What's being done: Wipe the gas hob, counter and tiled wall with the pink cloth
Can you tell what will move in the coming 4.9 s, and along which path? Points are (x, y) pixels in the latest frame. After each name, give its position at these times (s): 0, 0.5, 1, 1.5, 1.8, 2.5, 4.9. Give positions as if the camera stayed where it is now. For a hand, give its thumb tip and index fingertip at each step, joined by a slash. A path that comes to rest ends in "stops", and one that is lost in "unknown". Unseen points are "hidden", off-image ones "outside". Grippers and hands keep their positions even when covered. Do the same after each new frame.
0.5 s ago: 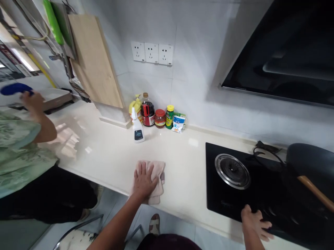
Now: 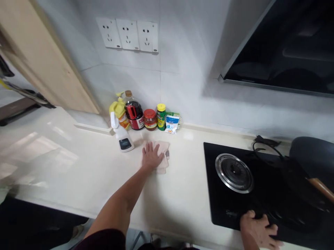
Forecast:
pink cloth: (157, 156) (189, 204) (122, 215) (157, 183) (180, 180) (145, 169) (181, 184)
left hand: (162, 154)/(158, 145) (201, 211)/(202, 191) (130, 218)/(131, 201) (163, 180)/(162, 167) (189, 182)/(187, 168) (154, 164)/(152, 155) (180, 189)/(185, 181)
right hand: (254, 210)/(265, 215) (255, 210)/(265, 216) (255, 211)/(266, 217) (253, 210)/(265, 215) (253, 210)/(265, 214) (249, 209)/(264, 212) (250, 205)/(258, 207)

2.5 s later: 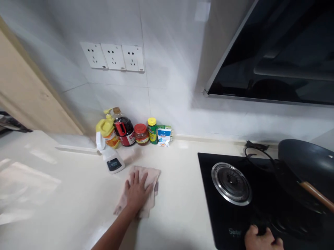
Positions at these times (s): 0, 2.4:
pink cloth: (139, 191) (180, 205)
left hand: (148, 185)/(146, 174) (179, 211)/(184, 200)
right hand: (254, 225)/(269, 226) (254, 220)/(262, 220)

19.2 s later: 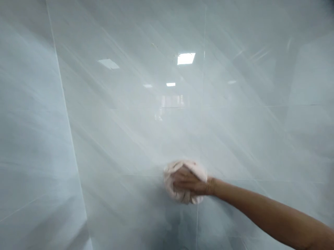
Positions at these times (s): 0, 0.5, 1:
pink cloth: hidden (232, 93) (191, 174)

